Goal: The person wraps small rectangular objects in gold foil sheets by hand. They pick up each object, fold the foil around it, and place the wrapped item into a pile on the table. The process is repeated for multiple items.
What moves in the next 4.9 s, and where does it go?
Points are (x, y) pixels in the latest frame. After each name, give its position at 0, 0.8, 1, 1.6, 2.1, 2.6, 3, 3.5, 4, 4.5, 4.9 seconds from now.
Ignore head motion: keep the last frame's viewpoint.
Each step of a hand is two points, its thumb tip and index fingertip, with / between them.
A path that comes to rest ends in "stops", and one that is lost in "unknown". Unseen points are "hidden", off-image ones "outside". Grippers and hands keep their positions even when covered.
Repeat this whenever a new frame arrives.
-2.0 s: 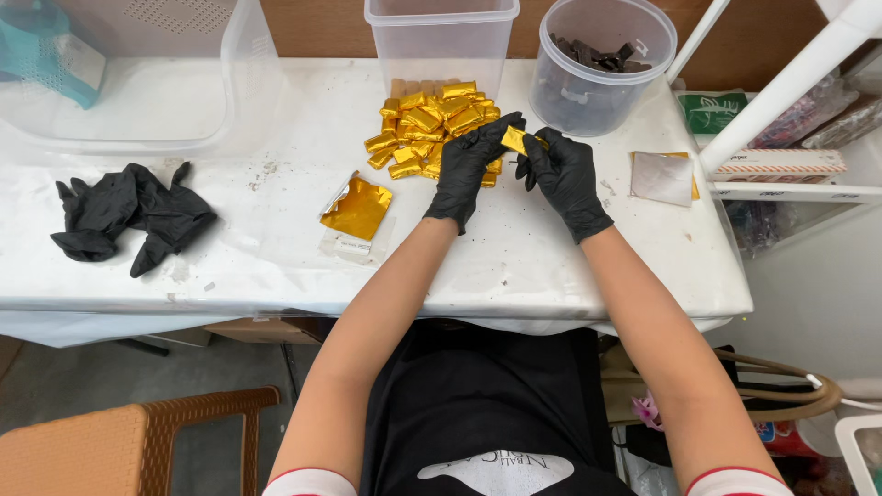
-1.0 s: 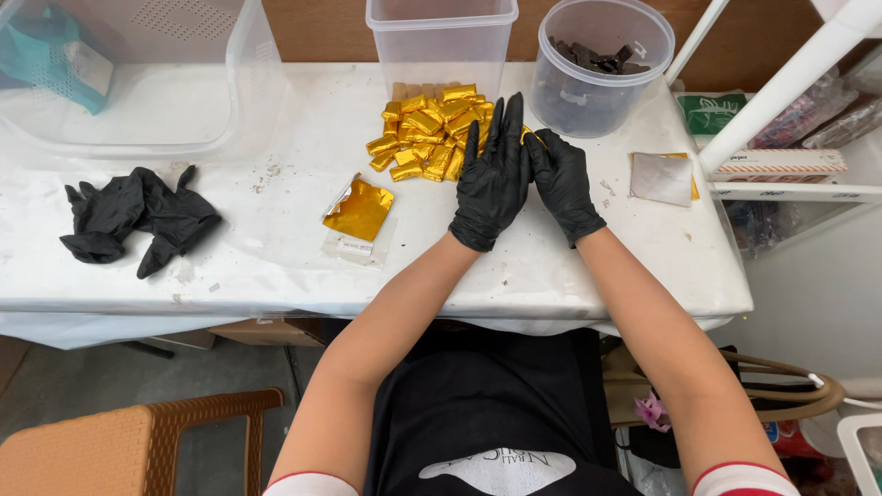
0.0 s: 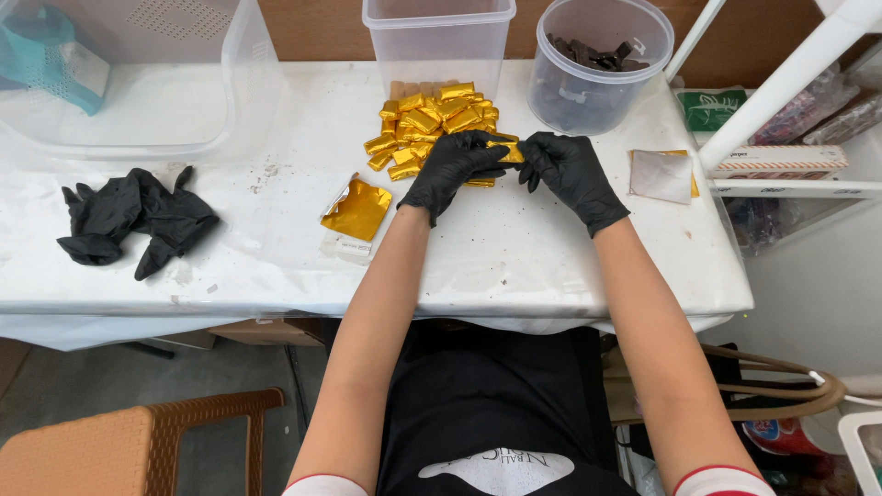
gold-wrapped chocolate bar: (507, 153) (504, 149) (502, 146) (503, 148) (500, 148) (500, 128) (501, 133) (498, 126) (498, 118) (511, 148) (508, 144)
left hand: (511, 148)/(505, 142) (504, 147)/(496, 143) (501, 144)/(493, 139) (504, 144)/(496, 141) (505, 149)/(497, 142) (506, 123)/(499, 121) (511, 126)/(500, 126) (498, 127)/(497, 118) (509, 122)/(498, 99) (482, 156)/(524, 100) (520, 154)/(495, 85)
right hand: (523, 146)/(521, 161) (522, 148)/(527, 147) (526, 147)/(522, 144) (525, 146)/(521, 152) (507, 160)/(513, 159) (499, 138)/(509, 102) (510, 145)/(519, 100) (531, 128)/(545, 80) (524, 127)/(543, 83) (527, 140)/(529, 134) (523, 143)/(527, 124)

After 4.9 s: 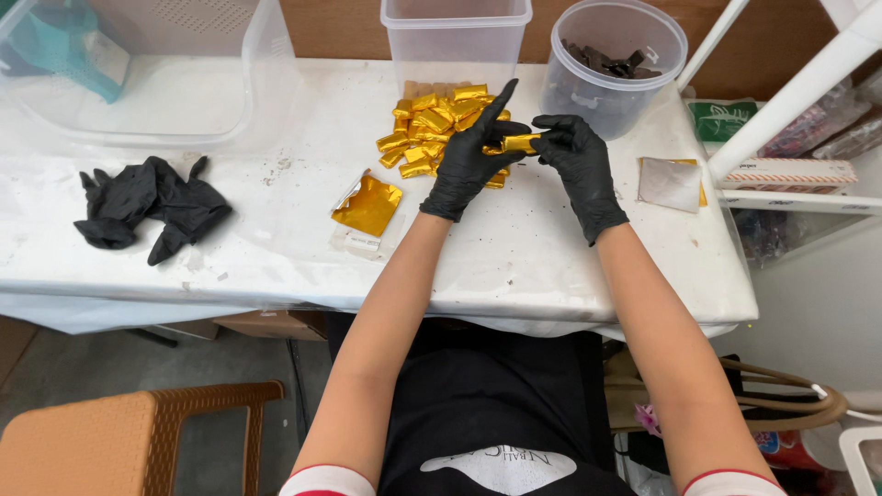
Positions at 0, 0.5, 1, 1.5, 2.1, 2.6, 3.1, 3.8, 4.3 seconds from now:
gold-wrapped chocolate bar: (520, 143) (487, 97) (467, 92) stops
gold foil wrapper sheet: (368, 205) (368, 205) (368, 205) (371, 201) (448, 82) (549, 102) (546, 132) (538, 131) (509, 133)
dark chocolate piece: hidden hidden hidden hidden hidden hidden hidden (606, 43) (520, 134)
left hand: (530, 154)/(509, 84) (369, 90)/(365, 61) (322, 158)/(312, 142) (355, 198)/(349, 174) (360, 155)/(337, 127) (556, 96)/(548, 104) (565, 137)/(540, 146) (543, 147)/(541, 125) (531, 122)/(515, 130)
right hand: (534, 144)/(539, 125) (497, 91)/(507, 78) (441, 84)/(456, 71) (389, 190)/(390, 178) (487, 76)/(487, 72) (571, 139)/(583, 90) (591, 70)/(594, 57) (621, 48)/(618, 34) (535, 139)/(544, 105)

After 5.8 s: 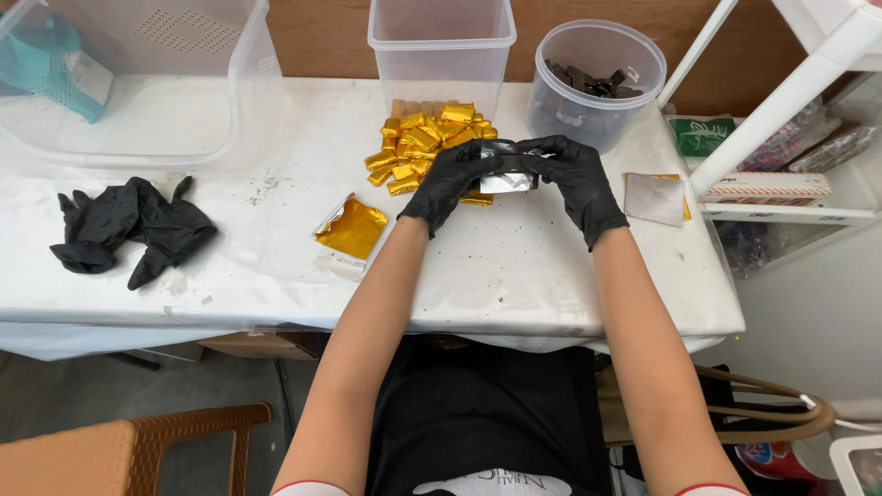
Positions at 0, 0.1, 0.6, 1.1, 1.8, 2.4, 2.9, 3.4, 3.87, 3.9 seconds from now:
left hand: (507, 159)/(502, 145) (499, 160)/(496, 149) (490, 156)/(491, 145) (500, 161)/(497, 160) (516, 166)/(508, 151) (498, 165)/(491, 151) (501, 167)/(497, 154) (522, 171)/(513, 147) (503, 156)/(504, 147) (502, 155)/(503, 148)
right hand: (518, 158)/(526, 144) (517, 160)/(526, 146) (572, 126)/(562, 119) (518, 164)/(525, 157) (512, 174)/(521, 158) (542, 173)/(554, 125) (507, 179)/(512, 166) (520, 157)/(531, 152) (547, 132)/(557, 133) (549, 133)/(557, 133)

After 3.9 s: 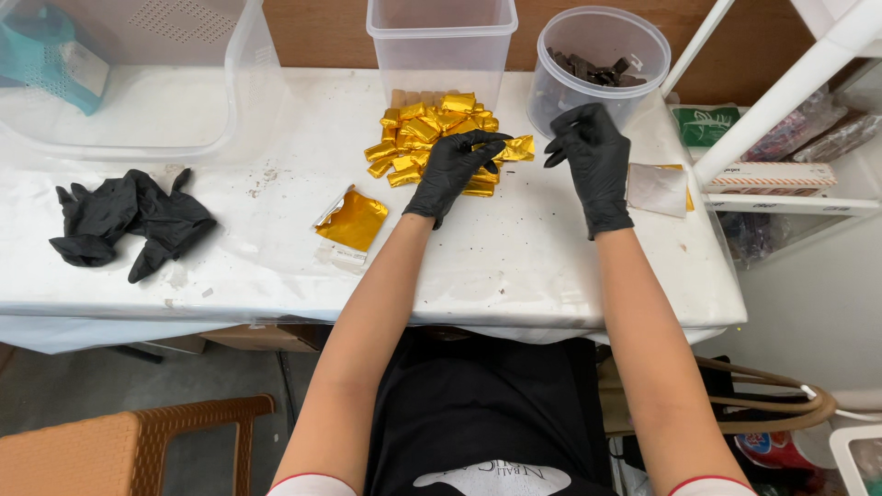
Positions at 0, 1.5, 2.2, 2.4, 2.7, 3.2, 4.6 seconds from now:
gold foil wrapper sheet: (511, 147) (506, 147) (505, 153) (505, 157) (505, 159) (506, 159) (512, 174)
left hand: (504, 144)/(505, 136) (496, 139)/(498, 135) (496, 147)/(497, 143) (497, 150)/(500, 146) (499, 146)/(497, 143) (496, 145)/(494, 142) (512, 155)/(510, 154)
right hand: (552, 121)/(559, 121) (520, 159)/(531, 141) (545, 130)/(547, 123) (511, 154)/(517, 136) (516, 150)/(524, 142) (505, 170)/(514, 128) (506, 185)/(506, 195)

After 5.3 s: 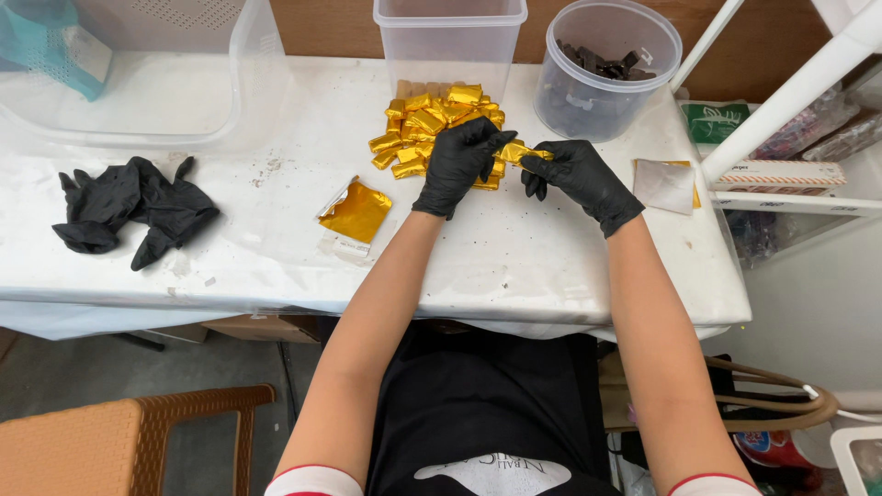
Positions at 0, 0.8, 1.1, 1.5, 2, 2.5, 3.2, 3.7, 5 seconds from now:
left hand: (507, 131)/(498, 146) (517, 147)/(515, 142) (520, 151)/(517, 146) (511, 138)/(507, 138) stops
right hand: (518, 163)/(519, 175) (532, 158)/(529, 175) (531, 148)/(533, 153) (548, 133)/(548, 138) (537, 137)/(539, 135) (531, 145)/(533, 143) (529, 142)/(529, 153) stops

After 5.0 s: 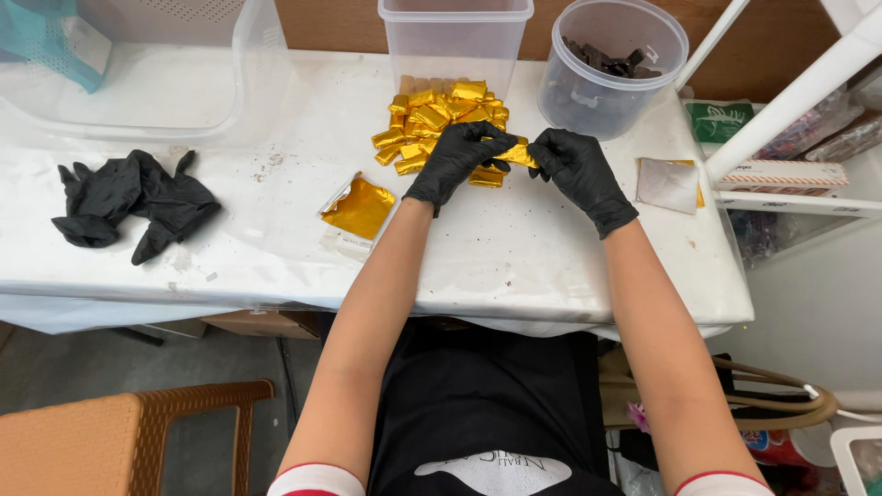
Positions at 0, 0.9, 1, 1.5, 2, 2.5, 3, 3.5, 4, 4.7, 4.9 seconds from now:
gold foil wrapper sheet: (517, 154) (515, 153) (508, 148) (506, 148) (513, 154) (513, 156) (512, 149) (509, 146) (499, 127) (503, 124) (510, 134)
left hand: (518, 139)/(514, 139) (514, 143)/(509, 141) (503, 138)/(499, 136) (503, 137)/(501, 138) (512, 145)/(509, 143) (516, 143)/(512, 143) (512, 140)/(509, 140) (510, 146)/(506, 141) (495, 120)/(489, 121) (501, 121)/(496, 119) (512, 133)/(504, 124)
right hand: (535, 147)/(533, 155) (532, 155)/(530, 166) (555, 142)/(553, 151) (518, 160)/(523, 148) (535, 136)/(542, 123) (528, 157)/(533, 170) (528, 140)/(526, 161) (522, 154)/(530, 150) (505, 148)/(501, 123) (514, 138)/(503, 107) (539, 117)/(525, 120)

